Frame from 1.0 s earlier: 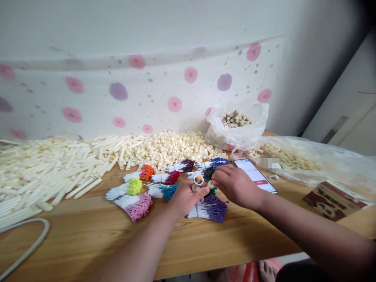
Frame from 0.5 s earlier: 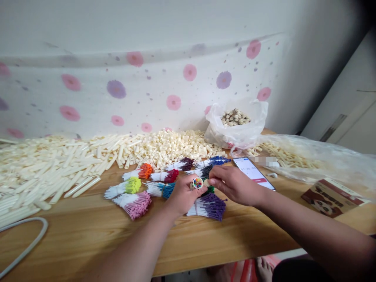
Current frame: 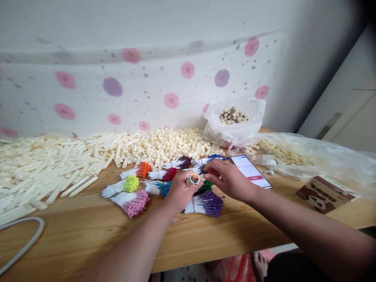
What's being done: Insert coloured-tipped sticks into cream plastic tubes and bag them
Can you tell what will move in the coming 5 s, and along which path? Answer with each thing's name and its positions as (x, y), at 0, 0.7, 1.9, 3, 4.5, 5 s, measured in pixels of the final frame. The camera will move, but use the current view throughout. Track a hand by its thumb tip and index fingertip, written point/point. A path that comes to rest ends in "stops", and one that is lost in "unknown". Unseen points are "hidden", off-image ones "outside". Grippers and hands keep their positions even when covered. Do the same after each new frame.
cream plastic tube filled with coloured sticks: (193, 181) (188, 179) (196, 181) (197, 178) (203, 189) (203, 183)
cream slotted plastic cap: (203, 178) (206, 180) (206, 169) (201, 166) (213, 172) (211, 171)
left hand: (203, 181)/(194, 187) (197, 178)/(196, 181) (207, 182)/(203, 183) (202, 177)/(204, 182) (207, 183)/(209, 196) (206, 181)/(209, 190)
right hand: (206, 177)/(208, 178) (220, 183)/(214, 183) (211, 163)/(212, 165) (208, 169)/(201, 153) (216, 163)/(219, 168) (214, 161)/(220, 169)

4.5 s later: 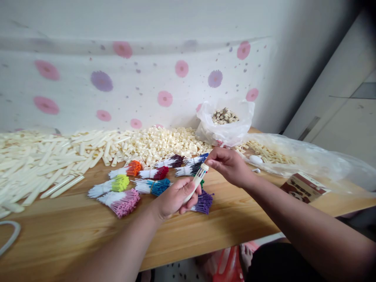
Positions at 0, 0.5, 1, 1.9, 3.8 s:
left hand: (196, 181)/(199, 193) (196, 179)/(199, 188) (197, 180)/(199, 189) (178, 168)/(178, 172) (109, 232)/(111, 230)
right hand: (206, 162)/(209, 167) (204, 159)/(210, 167) (202, 158)/(210, 168) (233, 107)/(231, 108) unknown

